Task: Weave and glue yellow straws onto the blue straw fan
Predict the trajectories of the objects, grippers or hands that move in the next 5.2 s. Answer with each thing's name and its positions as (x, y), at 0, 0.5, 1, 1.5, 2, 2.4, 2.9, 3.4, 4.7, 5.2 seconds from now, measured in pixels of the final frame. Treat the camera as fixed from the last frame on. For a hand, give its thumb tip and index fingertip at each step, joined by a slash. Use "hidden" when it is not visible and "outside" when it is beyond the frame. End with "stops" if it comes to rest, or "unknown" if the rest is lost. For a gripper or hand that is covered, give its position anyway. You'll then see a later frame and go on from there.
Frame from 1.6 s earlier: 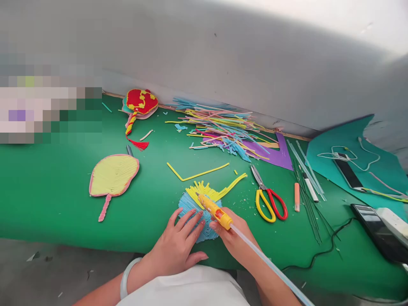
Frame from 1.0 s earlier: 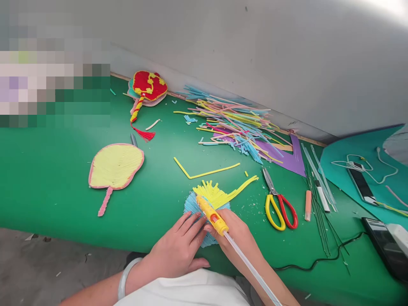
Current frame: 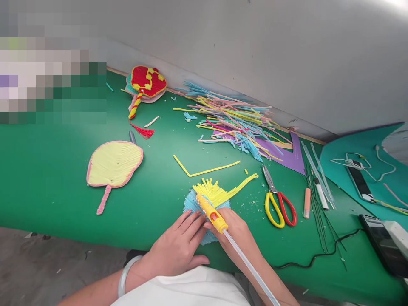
yellow hot glue gun: (212, 213) (214, 216) (216, 219) (219, 223) (221, 226) (223, 229) (224, 231) (225, 233) (235, 236) (237, 234)
right hand: (207, 222)/(211, 223) (209, 224)/(214, 228) (211, 227)/(216, 231) (214, 231)/(219, 236) (218, 234)/(223, 240) (218, 238)/(222, 242) (219, 240)/(224, 244) (220, 241)/(226, 248) (231, 243)/(236, 255) (231, 241)/(238, 253)

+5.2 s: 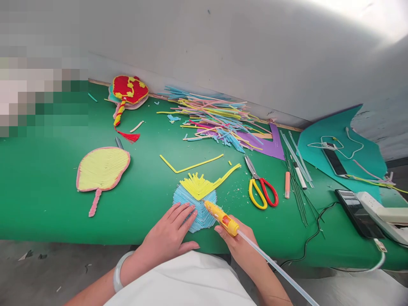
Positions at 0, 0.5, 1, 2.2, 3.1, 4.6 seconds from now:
yellow hot glue gun: (222, 218) (224, 216) (226, 214) (232, 208) (234, 205) hidden
left hand: (199, 245)/(198, 213) (199, 244)/(197, 213) (199, 245)/(199, 213) (199, 245)/(199, 213) (199, 245)/(199, 213) (182, 217)/(188, 207)
right hand: (216, 224)/(224, 235) (218, 221)/(226, 232) (220, 218)/(228, 230) (226, 212)/(231, 223) (228, 209)/(233, 220) unknown

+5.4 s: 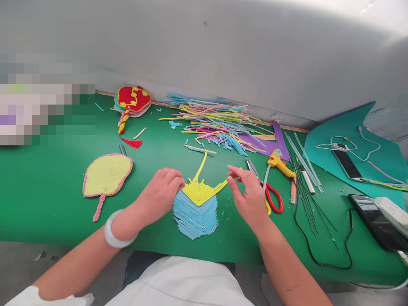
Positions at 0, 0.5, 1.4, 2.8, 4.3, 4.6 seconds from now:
V-shaped yellow straw: (198, 173) (207, 171) (214, 203) (213, 200) stops
left hand: (177, 183)/(182, 187) (188, 189)/(193, 193) (184, 207)/(194, 210) (193, 225)/(199, 213) (192, 219)/(190, 199) (192, 219)/(190, 198)
right hand: (230, 179)/(227, 168) (221, 172)/(219, 160) (221, 193)/(223, 203) (221, 189)/(224, 200) stops

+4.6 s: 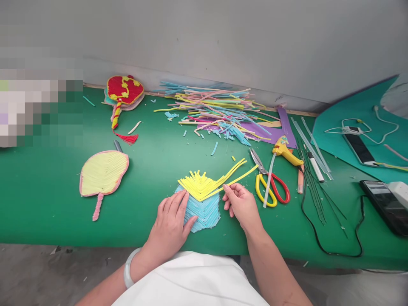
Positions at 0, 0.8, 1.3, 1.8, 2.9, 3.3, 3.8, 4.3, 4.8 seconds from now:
left hand: (194, 214)/(190, 194) (194, 214)/(190, 193) (193, 213)/(190, 192) (193, 213)/(191, 193) (193, 214)/(191, 193) (206, 224)/(206, 198) (206, 222)/(205, 197) (205, 223)/(205, 198) (183, 203)/(178, 182)
right hand: (222, 183)/(225, 194) (222, 183)/(226, 194) (221, 183)/(225, 191) (222, 180)/(224, 189) (221, 178)/(225, 185) (221, 179)/(225, 185) (221, 179)/(224, 186) (225, 177)/(226, 186) (238, 178)/(234, 178)

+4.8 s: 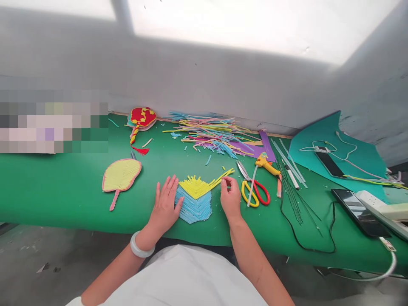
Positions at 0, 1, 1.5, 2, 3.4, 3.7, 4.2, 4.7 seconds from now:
V-shaped yellow straw: (208, 190) (206, 192) (204, 194) (199, 198) (202, 196) (207, 192) (205, 194) (208, 191)
left hand: (182, 197)/(180, 179) (186, 201)/(183, 181) (186, 201)/(186, 183) (191, 207)/(194, 195) (190, 206)/(192, 188) (187, 202)/(184, 181) (188, 203)/(188, 184) (185, 199)/(182, 180)
right hand: (224, 179)/(223, 180) (214, 185)/(210, 180) (209, 189)/(205, 184) (202, 198)/(198, 198) (206, 193)/(201, 189) (220, 186)/(214, 180) (211, 188)/(206, 187) (239, 187)/(240, 182)

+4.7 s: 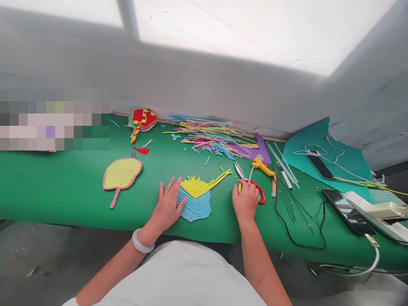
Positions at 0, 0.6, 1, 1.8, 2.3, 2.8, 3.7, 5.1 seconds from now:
red and yellow handled scissors: (247, 181) (247, 185) (247, 185) (247, 185) (247, 185) (247, 185) (251, 202) (234, 206)
left hand: (184, 198)/(182, 179) (185, 199)/(185, 181) (186, 208)/(192, 192) (194, 214)/(192, 191) (195, 214)/(193, 190) (201, 230)/(207, 211) (198, 226)/(203, 216) (204, 212)/(207, 191)
right hand: (236, 186)/(237, 182) (260, 190)/(261, 185) (273, 192)/(275, 188) (196, 204)/(196, 186) (198, 202)/(198, 185) (252, 190)/(255, 188) (246, 202)/(251, 195) (221, 201)/(226, 213)

